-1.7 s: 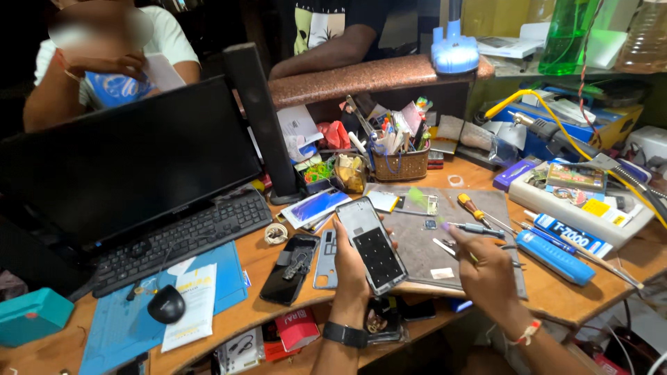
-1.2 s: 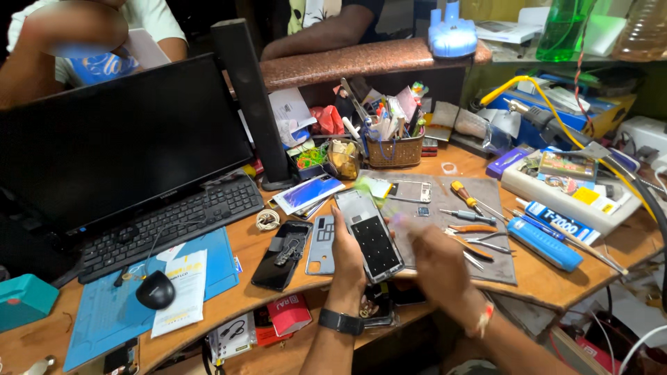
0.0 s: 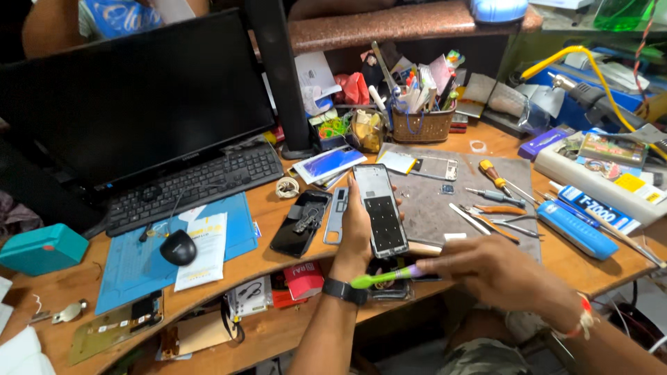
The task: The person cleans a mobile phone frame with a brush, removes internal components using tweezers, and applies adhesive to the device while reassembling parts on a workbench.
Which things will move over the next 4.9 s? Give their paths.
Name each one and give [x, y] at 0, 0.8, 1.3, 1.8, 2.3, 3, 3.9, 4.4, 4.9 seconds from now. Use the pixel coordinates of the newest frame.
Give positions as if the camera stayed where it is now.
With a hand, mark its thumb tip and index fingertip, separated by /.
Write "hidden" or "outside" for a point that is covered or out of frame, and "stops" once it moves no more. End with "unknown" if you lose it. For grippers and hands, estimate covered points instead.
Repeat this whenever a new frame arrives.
opened phone frame with black panel: [380, 210] [380, 207] [364, 202] [372, 207] [376, 213] [355, 201] [349, 197] [358, 207] [365, 218]
green and purple toothbrush: [411, 272] [429, 191] [428, 221] [394, 209] [380, 207] [413, 234] [408, 254] [405, 222] [415, 245]
left hand: [348, 180]/[386, 183] [342, 176]/[386, 179] [323, 177]/[365, 170] [329, 181]/[375, 178] [337, 183]/[383, 179] [315, 179]/[355, 170] [309, 179]/[345, 168] [315, 189]/[344, 172] [322, 188]/[367, 183]
right hand: [458, 269]/[415, 253] [449, 214]/[438, 198] [444, 241]/[429, 222] [411, 243]/[397, 218] [410, 224]/[401, 216] [425, 268]/[409, 246] [429, 288]/[415, 261] [429, 257]/[417, 235] [428, 262]/[416, 242]

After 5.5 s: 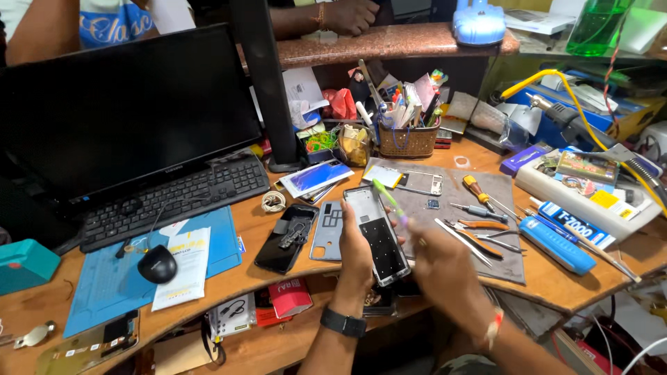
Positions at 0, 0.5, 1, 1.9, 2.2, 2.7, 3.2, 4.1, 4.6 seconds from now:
opened phone frame with black panel: [376, 234] [383, 235] [384, 225] [394, 225] [395, 228] [398, 223] [401, 226] [399, 223] [395, 224]
green and purple toothbrush: [401, 216] [393, 232] [407, 231] [420, 217] [399, 234] [417, 232] [414, 218] [419, 258] [455, 279]
left hand: [342, 206]/[384, 210] [337, 200]/[389, 201] [340, 192]/[390, 193] [366, 192]/[404, 199] [363, 198]/[402, 201] [368, 193]/[406, 195] [375, 194]/[414, 200] [369, 197]/[409, 204] [362, 200]/[401, 202]
right hand: [412, 251]/[399, 235] [410, 257]/[399, 237] [423, 242]/[416, 229] [427, 243]/[419, 221] [417, 253]/[410, 240] [421, 242]/[420, 233] [427, 233]/[422, 224] [440, 277]/[431, 263] [458, 314]/[453, 301]

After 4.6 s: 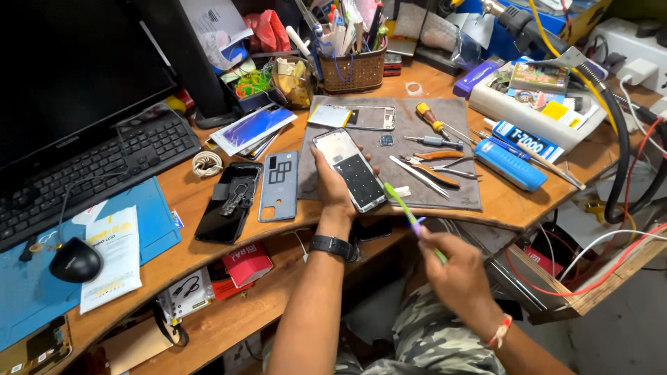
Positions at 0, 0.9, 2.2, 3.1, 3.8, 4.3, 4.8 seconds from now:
opened phone frame with black panel: [350, 171] [350, 169] [321, 135] [380, 199] [370, 183] [388, 193] [386, 181]
green and purple toothbrush: [415, 223] [398, 240] [473, 123] stops
left hand: [311, 149]/[354, 145] [310, 149]/[350, 144] [284, 105]/[327, 103] [391, 220]/[391, 179] [390, 213]/[407, 175] [390, 269]/[394, 250] [353, 316]/[353, 307]
right hand: [419, 256]/[414, 244] [413, 267]/[411, 258] [426, 162]/[430, 152] [410, 194]/[403, 184] [478, 173]/[480, 173] [405, 216]/[408, 190] [403, 196]/[399, 186]

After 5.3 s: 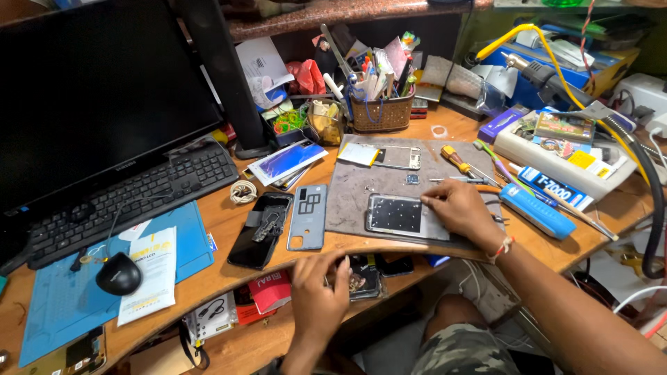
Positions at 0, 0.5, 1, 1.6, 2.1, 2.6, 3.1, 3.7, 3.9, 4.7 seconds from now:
left hand: [345, 265]/[341, 254] [337, 209]/[325, 190] [334, 210]/[328, 197] [336, 210]/[329, 198] [342, 207]/[335, 197] [413, 245]/[420, 240] [423, 269]/[427, 263] [419, 272]/[416, 273] [420, 273]/[417, 274] [417, 279]/[414, 281]
right hand: [425, 201]/[425, 199] [368, 179]/[366, 178] [345, 180]/[343, 178] [347, 176]/[346, 176] [410, 202]/[411, 206] [435, 242]/[433, 243] [440, 264]/[446, 262] [442, 296]/[430, 294] [443, 298]/[435, 297] [422, 295]/[419, 293]

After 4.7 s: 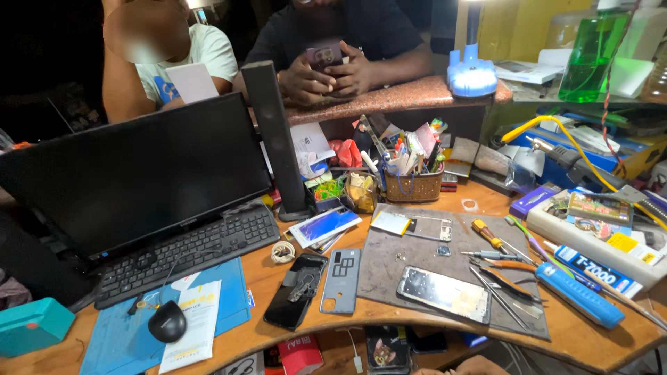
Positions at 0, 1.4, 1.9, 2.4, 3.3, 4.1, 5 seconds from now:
left hand: [452, 351]/[449, 353] [388, 289]/[387, 271] [391, 291]/[387, 270] [391, 292]/[388, 270] [396, 294]/[393, 271] stops
right hand: [457, 369]/[454, 366] [402, 268]/[398, 265] [402, 267]/[396, 262] [402, 267]/[395, 261] [403, 268]/[395, 265] [415, 268]/[398, 266] [418, 244]/[412, 243]

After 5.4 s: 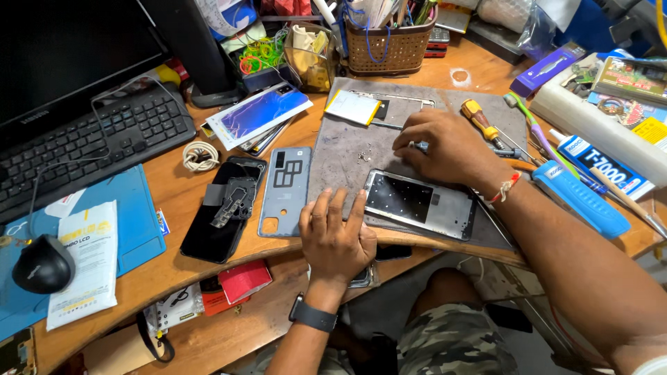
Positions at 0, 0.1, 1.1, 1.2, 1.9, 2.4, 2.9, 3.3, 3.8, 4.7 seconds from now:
right hand: [402, 156]/[399, 152] [395, 162]/[392, 158] [381, 196]/[368, 193] [382, 198]/[370, 192] [386, 207]/[369, 197] [401, 184]/[390, 176] [387, 192]/[379, 185] [392, 198]/[370, 189] [398, 204]/[373, 190] [388, 205]/[371, 193]

